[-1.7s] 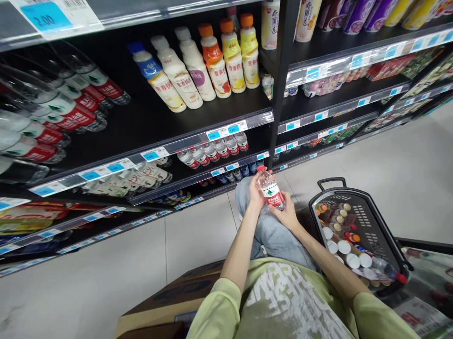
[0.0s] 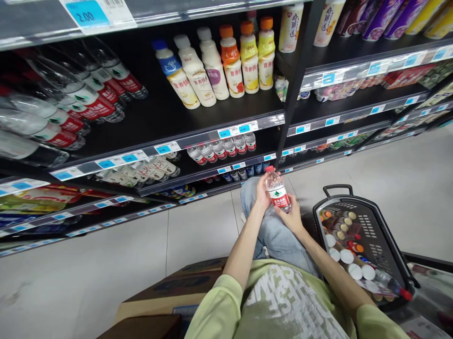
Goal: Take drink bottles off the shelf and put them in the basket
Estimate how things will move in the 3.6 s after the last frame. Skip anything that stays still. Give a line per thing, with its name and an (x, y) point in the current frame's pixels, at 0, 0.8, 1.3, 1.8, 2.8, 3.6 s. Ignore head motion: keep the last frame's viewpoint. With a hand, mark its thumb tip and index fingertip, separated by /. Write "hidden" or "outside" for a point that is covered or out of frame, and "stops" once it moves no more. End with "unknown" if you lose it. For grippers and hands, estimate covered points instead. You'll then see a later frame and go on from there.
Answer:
small red-capped water bottle: (277, 190) (277, 190) (277, 189) (281, 189) (299, 191) (330, 227)
left hand: (268, 172)/(273, 170) (268, 172)/(274, 170) (269, 171)/(273, 170) (273, 172)/(276, 173) (303, 203)/(304, 179) (307, 199)/(308, 192)
right hand: (274, 206)/(282, 195) (275, 205)/(283, 194) (276, 205)/(286, 196) (277, 203)/(288, 194) (298, 202)/(295, 200) (349, 226)/(351, 234)

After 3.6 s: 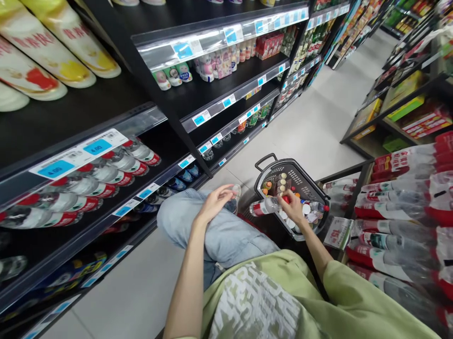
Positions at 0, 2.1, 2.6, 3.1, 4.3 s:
left hand: (235, 196)/(236, 187) (231, 199)/(231, 185) (209, 218)/(207, 206) unknown
right hand: (279, 197)/(284, 201) (222, 197)/(222, 190) (189, 234)/(194, 232) (185, 247)/(184, 241) (157, 231)/(160, 228)

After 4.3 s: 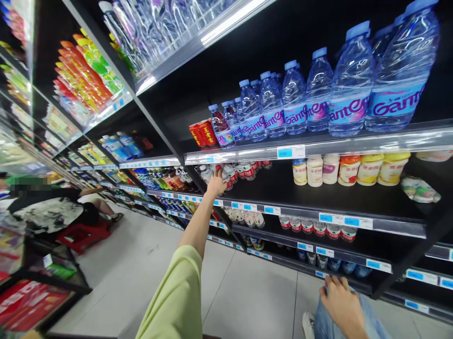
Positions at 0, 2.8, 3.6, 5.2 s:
red-capped water bottle: (222, 179) (359, 273) (351, 277) (354, 277)
left hand: (226, 183)/(223, 170) (394, 295)/(374, 268) (367, 289)/(353, 263) (372, 295)/(355, 263)
right hand: (326, 286)/(325, 283) (341, 286)/(348, 280) (342, 298)/(342, 292) (348, 298)/(348, 286)

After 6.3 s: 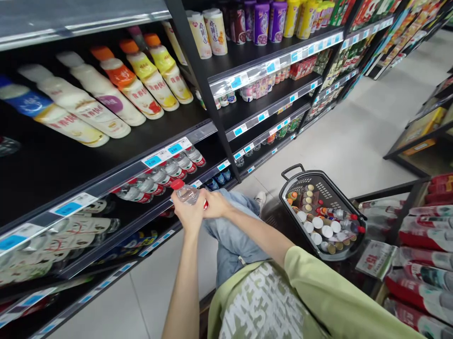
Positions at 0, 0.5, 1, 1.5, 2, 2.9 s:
red-capped water bottle: (191, 196) (191, 197) (194, 197) (187, 207) (240, 199) (307, 198)
left hand: (203, 191)/(182, 187) (203, 192)/(184, 187) (203, 194)/(185, 187) (202, 199)/(181, 195) (240, 202)/(239, 191) (226, 184)/(228, 184)
right hand: (196, 213)/(196, 198) (200, 212)/(198, 200) (199, 213)/(199, 201) (202, 209)/(201, 201) (235, 199)/(241, 194) (301, 197)/(304, 196)

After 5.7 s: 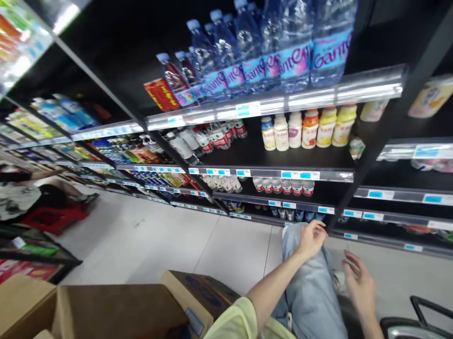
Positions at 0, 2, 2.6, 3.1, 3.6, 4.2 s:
red-capped water bottle: hidden (209, 137) (233, 164) (289, 226) (309, 230) (307, 227)
left hand: (325, 235)/(325, 227) (217, 136)/(211, 137) (231, 160)/(229, 158) (299, 207)/(295, 209) (324, 225)/(321, 224) (326, 222)/(313, 224)
right hand: (343, 263)/(342, 249) (277, 213)/(277, 212) (278, 216)/(281, 211) (277, 234)/(283, 226) (289, 229)/(293, 223) (290, 229)/(296, 221)

